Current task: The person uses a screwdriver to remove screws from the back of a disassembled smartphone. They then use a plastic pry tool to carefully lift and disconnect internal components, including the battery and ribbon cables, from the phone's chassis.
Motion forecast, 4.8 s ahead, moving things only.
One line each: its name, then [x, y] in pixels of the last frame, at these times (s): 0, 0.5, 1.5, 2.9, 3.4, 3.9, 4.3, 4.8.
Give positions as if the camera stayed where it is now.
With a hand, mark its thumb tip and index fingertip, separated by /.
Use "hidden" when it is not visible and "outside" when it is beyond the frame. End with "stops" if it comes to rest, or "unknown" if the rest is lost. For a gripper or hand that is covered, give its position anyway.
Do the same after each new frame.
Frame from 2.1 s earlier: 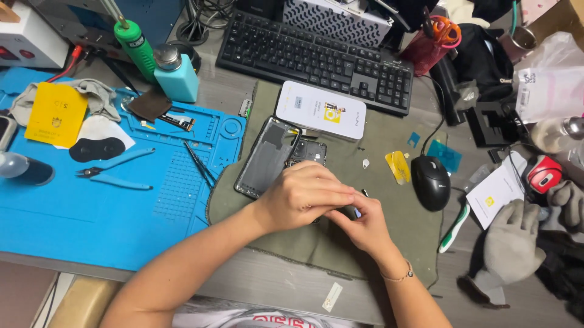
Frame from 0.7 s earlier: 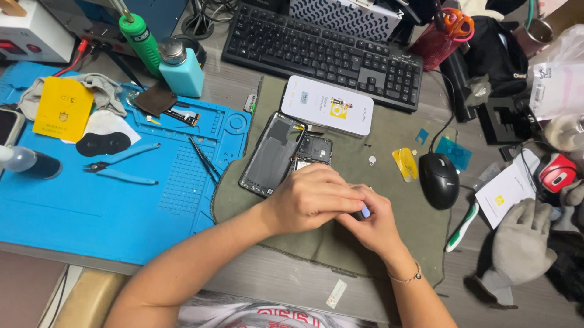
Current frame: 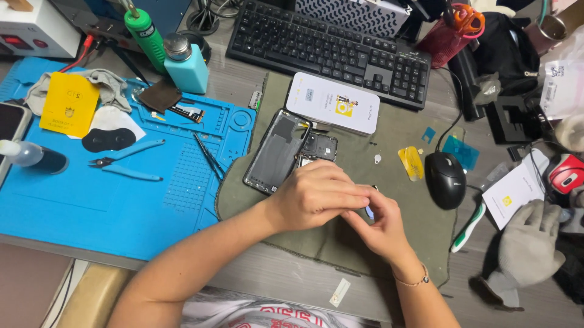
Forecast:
black and yellow screwdriver: [361, 211] [359, 204] [263, 117] [392, 137] [409, 143] [414, 145] [408, 151] [369, 192]
left hand: [357, 201]/[365, 204] [351, 192]/[362, 170] [241, 214]/[258, 198] [331, 161]/[331, 146] [345, 162]/[351, 157] [344, 161]/[351, 160] [339, 166]/[348, 143] [290, 204]/[294, 158]
right hand: [341, 210]/[345, 201] [341, 213]/[341, 206] [246, 132]/[254, 121] [382, 134]/[389, 132] [399, 140]/[408, 134] [395, 142]/[410, 137] [381, 141]/[404, 147] [348, 188]/[365, 188]

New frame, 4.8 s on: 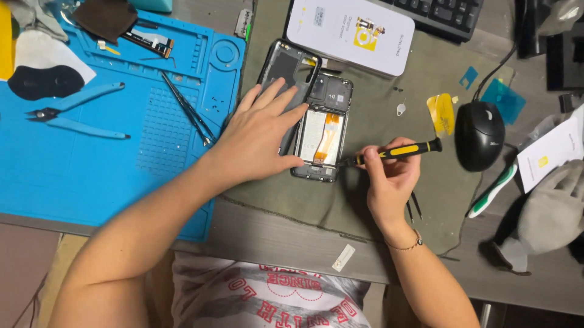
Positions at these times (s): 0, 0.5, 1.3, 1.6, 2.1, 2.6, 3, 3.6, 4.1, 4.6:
black and yellow screwdriver: [394, 153] [380, 160] [365, 172] [362, 170] [361, 168] [360, 175] stops
left hand: [297, 165]/[304, 108] [295, 170]/[305, 108] [351, 164]/[370, 164] [351, 164]/[363, 162] [351, 170]/[363, 165] [357, 181]/[366, 179] [357, 175]/[364, 174] [354, 179]/[361, 177] stops
right hand: [369, 147]/[389, 147] [350, 157]/[372, 154] [337, 170]/[339, 147] [334, 166]/[349, 155] [340, 169]/[342, 172] [328, 165]/[338, 162] [329, 164]/[341, 160] [334, 173]/[336, 175] [330, 172]/[332, 166] [328, 174]/[331, 169]

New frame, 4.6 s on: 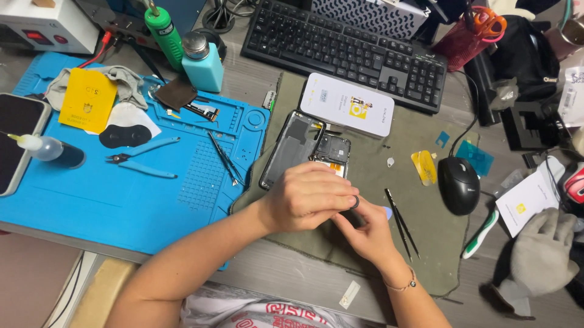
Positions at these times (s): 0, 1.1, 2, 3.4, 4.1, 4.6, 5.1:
black and yellow screwdriver: [353, 212] [351, 208] [352, 194] [351, 140] [397, 182] stops
left hand: [348, 205]/[352, 204] [348, 202]/[354, 199] [269, 210]/[267, 178] [271, 178]/[260, 178] [339, 189]/[343, 181] [334, 185]/[340, 183] [334, 185]/[342, 185]
right hand: [330, 213]/[333, 208] [334, 213]/[335, 211] [318, 192]/[323, 183] [320, 142]/[320, 142] [374, 177]/[369, 177] stops

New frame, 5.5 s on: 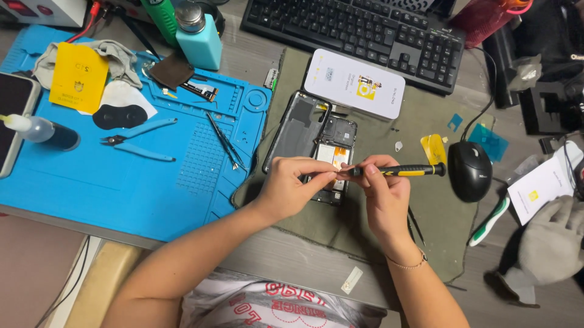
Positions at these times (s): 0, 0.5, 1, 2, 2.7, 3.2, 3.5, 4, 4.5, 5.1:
black and yellow screwdriver: [395, 170] [393, 171] [390, 170] [369, 183] [349, 186] [351, 187] [351, 187] [346, 188] stops
left hand: [334, 171]/[338, 171] [333, 173]/[337, 171] [337, 185]/[332, 147] [302, 201]/[305, 132] [345, 174]/[350, 175] [341, 183]/[350, 184] [340, 183]/[349, 184] [343, 188]/[350, 187] [341, 192]/[344, 193] [339, 191]/[343, 192]
right hand: [371, 166]/[364, 166] [366, 167]/[362, 165] [365, 161]/[360, 167] [340, 181]/[345, 187] [329, 191]/[338, 192] [332, 190]/[342, 194] [332, 189]/[341, 194] [328, 194]/[329, 194] [326, 188]/[334, 188] [325, 190]/[331, 187]

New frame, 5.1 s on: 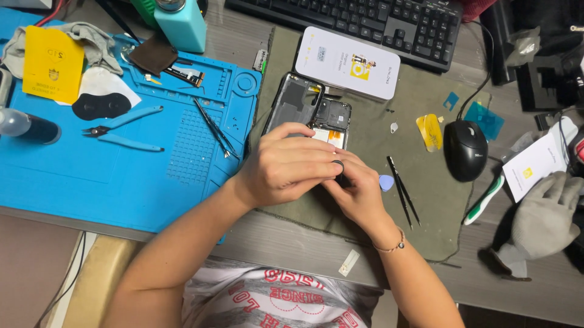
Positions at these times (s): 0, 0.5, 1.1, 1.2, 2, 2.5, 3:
black and yellow screwdriver: [339, 173] [340, 175] [341, 175] [341, 175] [264, 79] [259, 82] [290, 85]
left hand: [334, 173]/[338, 174] [336, 175]/[340, 176] [337, 175]/[339, 176] [337, 177]/[340, 176] [216, 129]/[228, 127] [217, 129]/[230, 129] [228, 133]/[232, 118]
right hand: [321, 174]/[326, 170] [327, 176]/[331, 181] [326, 174]/[336, 185] [326, 173]/[335, 184] [243, 88]/[254, 88] [241, 99]/[253, 93] [272, 90]/[279, 87]

